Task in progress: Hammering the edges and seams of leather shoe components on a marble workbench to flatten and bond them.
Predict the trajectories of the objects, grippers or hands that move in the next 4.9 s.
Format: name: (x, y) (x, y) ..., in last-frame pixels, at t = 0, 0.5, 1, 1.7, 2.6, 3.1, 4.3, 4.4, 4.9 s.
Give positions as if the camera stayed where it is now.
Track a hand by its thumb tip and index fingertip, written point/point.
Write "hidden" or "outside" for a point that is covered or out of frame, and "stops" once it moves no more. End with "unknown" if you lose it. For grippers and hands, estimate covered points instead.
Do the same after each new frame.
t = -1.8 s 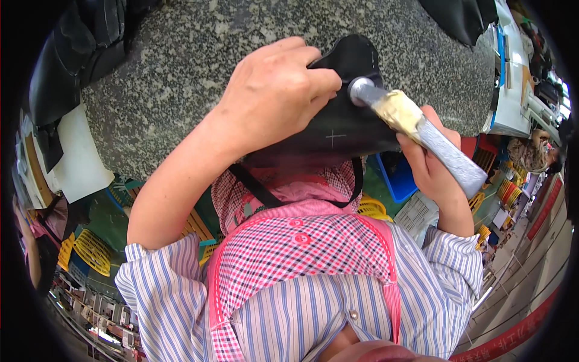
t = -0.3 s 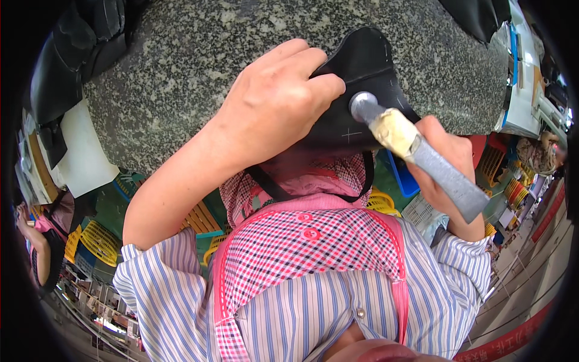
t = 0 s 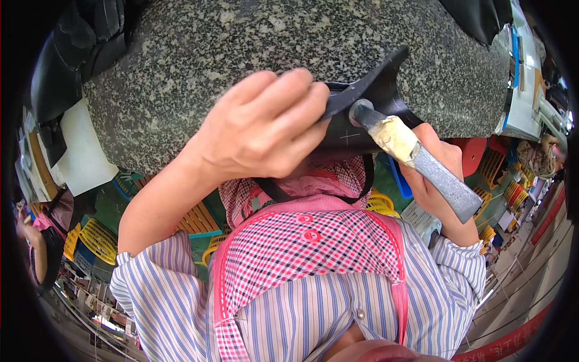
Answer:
hammer with taped head: (396, 139) (396, 142) (428, 121) (393, 106) (379, 120) (389, 113) (367, 98) (363, 88) (358, 108)
black leather shoe upper: (353, 113) (343, 102) (336, 104) (334, 105) (331, 102) (325, 98) (328, 110) stops
left hand: (295, 124)/(324, 107) (307, 101)/(324, 87) (314, 97)/(320, 83) (315, 92)/(320, 84) (302, 75)/(303, 58) (294, 102)/(292, 89) (300, 112)/(292, 95) (296, 112)/(290, 94) (304, 115)/(294, 97)
right hand: (398, 151)/(407, 147) (398, 153)/(408, 147) (410, 135)/(423, 126) (397, 121)/(405, 119) (387, 134)/(391, 128) (387, 141)/(397, 128) (382, 120)/(391, 113) (383, 116)/(388, 104) (389, 126)/(395, 114)

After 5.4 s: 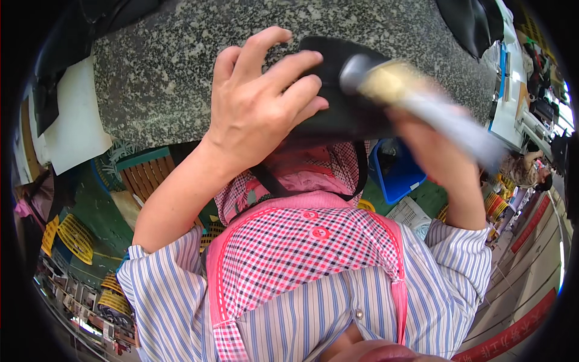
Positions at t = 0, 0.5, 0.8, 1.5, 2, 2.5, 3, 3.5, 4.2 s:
hammer with taped head: (394, 85) (453, 82) (464, 87) stops
black leather shoe upper: (342, 98) (346, 98) (352, 95) (342, 117) (336, 130) (334, 130) (344, 67) (466, 31) (466, 31)
left hand: (312, 104)/(309, 86) (314, 98)/(325, 93) (339, 109)/(354, 91) (336, 111)/(321, 104) (339, 111)/(330, 122) (340, 111)/(339, 114) (311, 67)/(320, 6) (275, 65)/(286, 41) unknown
right hand: (409, 110)/(405, 89) (453, 99)/(462, 95) (401, 133)/(409, 70) (385, 110)/(382, 105) (390, 114)/(390, 119) (386, 108)/(385, 112) (418, 87)/(424, 80) (460, 30)/(470, 17) (380, 24)/(377, 3)

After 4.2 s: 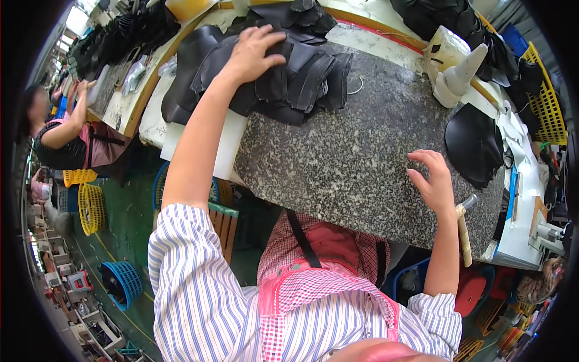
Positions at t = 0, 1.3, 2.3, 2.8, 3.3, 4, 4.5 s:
hammer with taped head: (460, 213) (459, 211) (406, 250) (406, 254) (458, 227) (432, 206) (403, 237)
black leather shoe upper: (249, 71) (375, 239) (382, 223) (384, 225) (390, 225) (389, 224) (385, 220)
left hand: (278, 55)/(282, 32) (361, 237)/(379, 216) (371, 228)/(392, 218) (375, 225)/(387, 218) (384, 213)/(389, 204) (370, 219)/(378, 212) (374, 217)/(381, 209)
right hand: (413, 172)/(414, 158) (455, 227)/(467, 214) (403, 271)/(411, 256) (403, 273)/(411, 259) (440, 248)/(443, 234) (430, 227)/(435, 223) (412, 252)/(417, 249)

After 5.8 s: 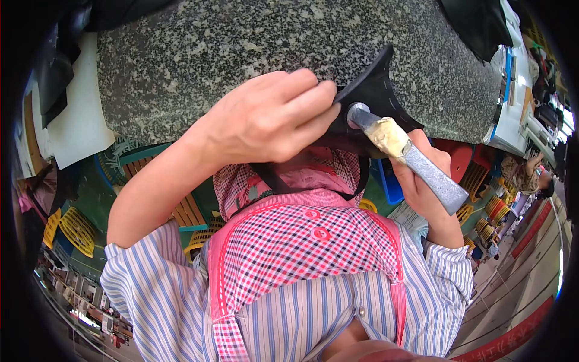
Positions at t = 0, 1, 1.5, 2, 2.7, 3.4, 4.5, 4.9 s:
hammer with taped head: (388, 138) (381, 137) (383, 135) (406, 110) (361, 132) (356, 127) (353, 131) (351, 130)
black leather shoe upper: (357, 109) (351, 102) (343, 100) (337, 94) (343, 91) (336, 92) (336, 107) (336, 106)
left hand: (304, 120)/(331, 106) (300, 125)/(318, 104) (298, 111)/(311, 96) (302, 99)/(309, 87) (305, 72)/(306, 61) (305, 65)/(292, 50) (289, 111)/(291, 110) (286, 108)/(290, 102)
right hand: (389, 159)/(401, 150) (387, 150)/(397, 146) (385, 152)/(396, 146) (397, 122)/(404, 122) (375, 148)/(384, 142) (365, 148)/(386, 138) (369, 148)/(380, 139) (369, 148)/(380, 138)

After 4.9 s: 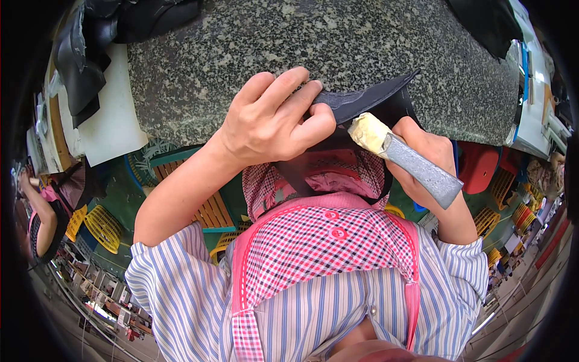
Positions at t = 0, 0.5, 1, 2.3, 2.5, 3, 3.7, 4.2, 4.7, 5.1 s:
hammer with taped head: (371, 134) (457, 179) (452, 142) (381, 31) (376, 14) (369, 16) (486, 128) (441, 77) (452, 76) (380, 82)
black leather shoe upper: (355, 110) (363, 116) (373, 131) (369, 121) (370, 114) (373, 116) (374, 107) (375, 106) (370, 104) (365, 107)
left hand: (308, 114)/(311, 107) (321, 102)/(326, 95) (347, 120)/(355, 99) (333, 129)/(339, 105) (333, 129)/(341, 104) (331, 125)/(339, 114) (326, 110)/(333, 101) (327, 110)/(334, 103) (337, 100)/(379, 29) (344, 115)/(362, 1)
right hand: (389, 150)/(399, 141) (401, 150)/(433, 134) (383, 125)/(412, 112) (376, 81)/(390, 54) (374, 71)/(394, 51) (373, 71)/(392, 53) (438, 135)/(443, 117) (417, 114)/(422, 101) (427, 112)/(433, 102) (415, 112)/(411, 101)

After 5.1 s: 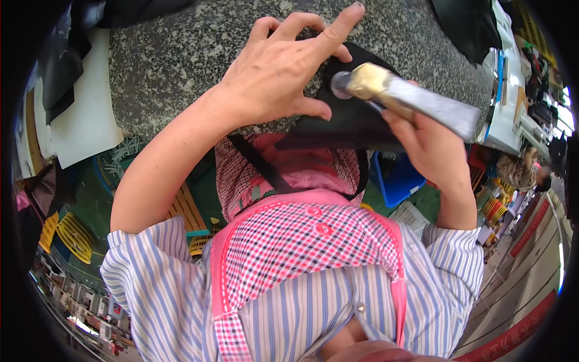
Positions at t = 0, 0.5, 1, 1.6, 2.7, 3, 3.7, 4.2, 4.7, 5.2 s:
hammer with taped head: (371, 83) (372, 84) (454, 106) (460, 108) stops
black leather shoe upper: (351, 107) (355, 107) (374, 125) (380, 122) (362, 134) (354, 122) (473, 11) (500, 36) stops
black leather shoe upper: hidden hidden hidden hidden hidden hidden outside outside (427, 16) (372, 3)
black leather shoe upper: hidden hidden hidden hidden hidden hidden hidden outside (342, 61) (253, 45)
left hand: (329, 114)/(359, 5) (334, 109)/(359, 1) (339, 110)/(381, 84) (346, 111)/(351, 68) (308, 104)/(292, 90) (325, 99)/(306, 97) unknown
right hand: (399, 113)/(395, 103) (391, 118)/(391, 102) (436, 120)/(458, 99) (402, 130)/(400, 74) (378, 110)/(384, 75) (386, 103)/(393, 69) (433, 9)/outside outside (438, 4)/outside (413, 21)/(408, 5)

